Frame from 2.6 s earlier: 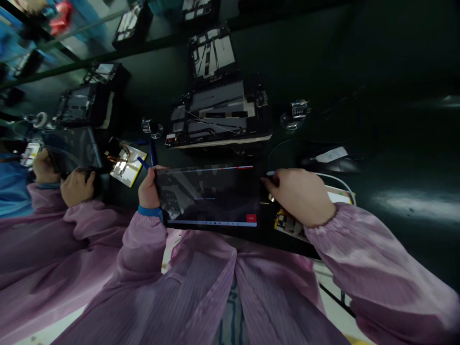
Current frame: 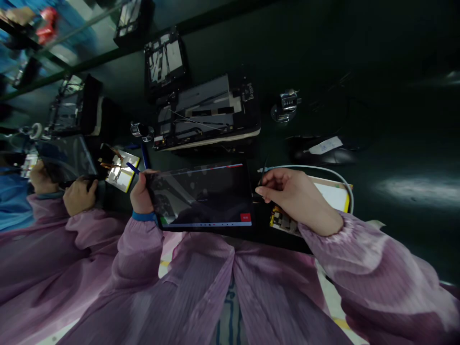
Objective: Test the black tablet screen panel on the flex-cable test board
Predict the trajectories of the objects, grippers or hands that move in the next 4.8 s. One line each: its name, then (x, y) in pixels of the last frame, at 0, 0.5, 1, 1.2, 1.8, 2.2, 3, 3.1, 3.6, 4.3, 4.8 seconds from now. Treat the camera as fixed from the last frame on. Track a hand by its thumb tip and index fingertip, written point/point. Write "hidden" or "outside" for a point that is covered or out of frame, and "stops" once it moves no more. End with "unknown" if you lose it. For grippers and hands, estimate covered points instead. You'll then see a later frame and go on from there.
black cable with metal plug: (257, 195) (258, 194) (258, 195) (258, 195) (259, 194) (261, 191) (267, 196) stops
right hand: (255, 189)/(260, 188) (247, 191)/(256, 186) (245, 195)/(257, 195) (243, 196)/(256, 195) (249, 191)/(255, 192) (253, 186)/(258, 191) (262, 173)/(266, 170) (268, 169)/(274, 158) (168, 261)/(155, 235) (166, 280)/(152, 268) (165, 276)/(155, 246)

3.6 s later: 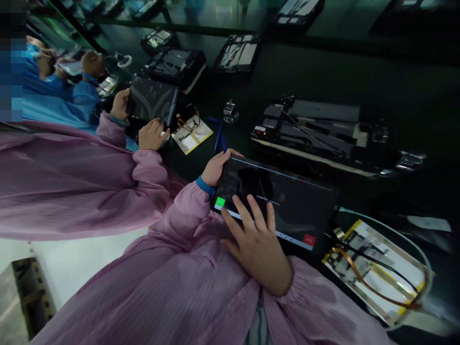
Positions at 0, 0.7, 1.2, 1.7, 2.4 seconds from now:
right hand: (219, 238)/(221, 209) (254, 261)/(246, 243) (219, 250)/(223, 219) (232, 247)/(234, 223) (283, 244)/(279, 240)

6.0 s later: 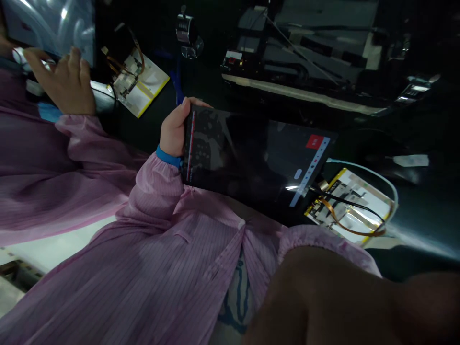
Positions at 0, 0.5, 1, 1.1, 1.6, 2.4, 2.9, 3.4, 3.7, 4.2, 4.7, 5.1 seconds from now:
black tablet screen panel: (257, 164) (259, 166) (252, 163) (252, 163) (243, 160) (242, 159) (234, 162) (233, 163) (233, 163) (233, 162) (247, 164) (247, 164)
blue pen: (178, 90) (178, 91) (177, 88) (176, 88) (179, 85) (179, 85) (180, 83) (183, 83) (181, 85) (182, 78) (278, 142) (352, 242)
orange flex cable: (349, 229) (349, 229) (349, 229) (349, 229) (349, 229) (349, 229) (349, 229) (353, 228) (355, 228) (393, 254) (414, 261) (394, 242)
left hand: (184, 98)/(200, 106) (187, 95)/(196, 105) (186, 92)/(199, 106) (188, 90)/(199, 106) (189, 94)/(201, 104) (193, 94)/(202, 102) (196, 90)/(203, 103) (196, 93)/(208, 101) (197, 88)/(205, 101) (198, 92)/(205, 100) (276, 148)/(281, 146) (328, 239)/(336, 242)

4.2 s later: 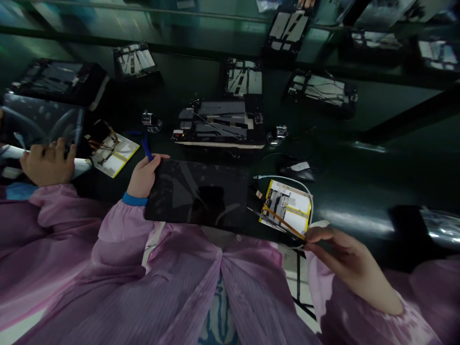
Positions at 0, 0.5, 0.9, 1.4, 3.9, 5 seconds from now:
blue pen: (147, 149) (207, 176) (267, 225) (252, 217) hidden (204, 221)
orange flex cable: (285, 224) (270, 219) (267, 213) (271, 213) (278, 222) (278, 222)
left hand: (160, 154)/(166, 158) (205, 179)/(211, 177) (257, 229)/(258, 229) (239, 218)/(247, 214) unknown
right hand: (305, 243)/(304, 243) (281, 232)/(281, 232) (267, 230)/(263, 226) (284, 220)/(283, 216) (255, 236)/(250, 246) (224, 234)/(227, 232)

